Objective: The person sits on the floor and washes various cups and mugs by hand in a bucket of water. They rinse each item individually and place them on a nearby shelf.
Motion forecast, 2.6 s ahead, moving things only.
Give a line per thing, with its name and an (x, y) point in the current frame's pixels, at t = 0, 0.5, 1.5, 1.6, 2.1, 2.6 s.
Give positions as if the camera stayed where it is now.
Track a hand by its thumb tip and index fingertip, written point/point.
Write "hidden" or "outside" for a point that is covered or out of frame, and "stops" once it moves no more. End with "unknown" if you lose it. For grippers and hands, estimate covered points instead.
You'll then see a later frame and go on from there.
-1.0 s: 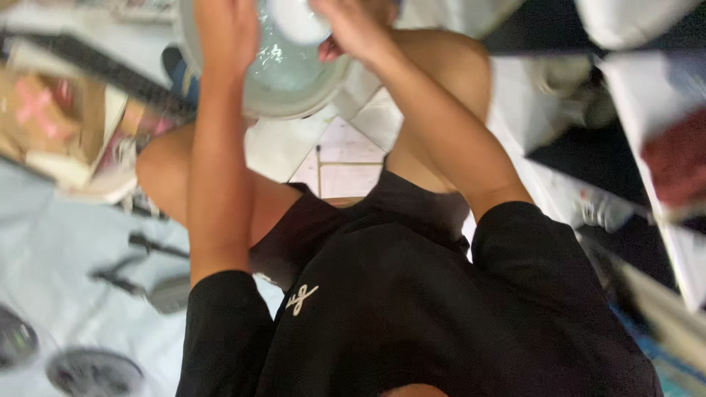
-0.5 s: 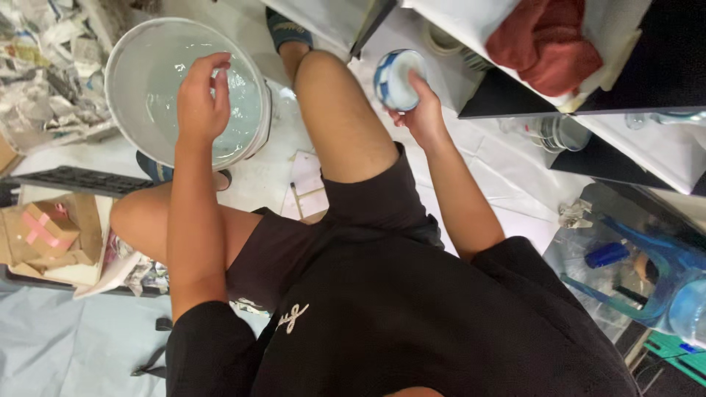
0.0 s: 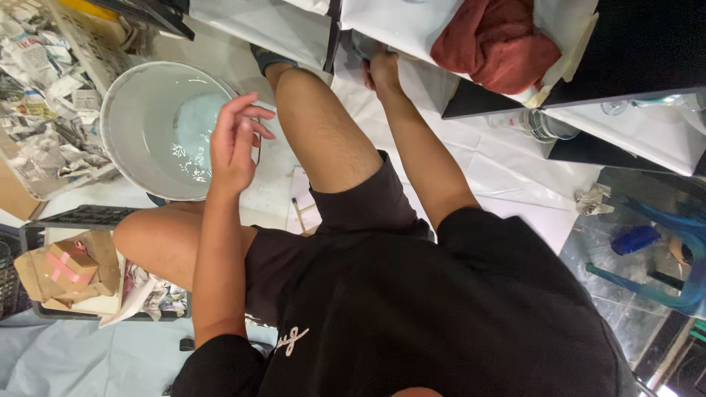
small cream ceramic saucer: hidden hidden (409, 67) (402, 71) (180, 124) (150, 110)
left hand: (247, 119)/(253, 96) (273, 118)/(283, 99) (266, 121)/(261, 91) (261, 121)/(258, 94) (181, 151)/(167, 138) (137, 119)/(136, 130)
right hand: (380, 38)/(370, 58) (382, 35)/(371, 27) (423, 82)/(416, 93) (420, 87)/(412, 98) (194, 118)/(200, 116) (213, 126)/(193, 100)

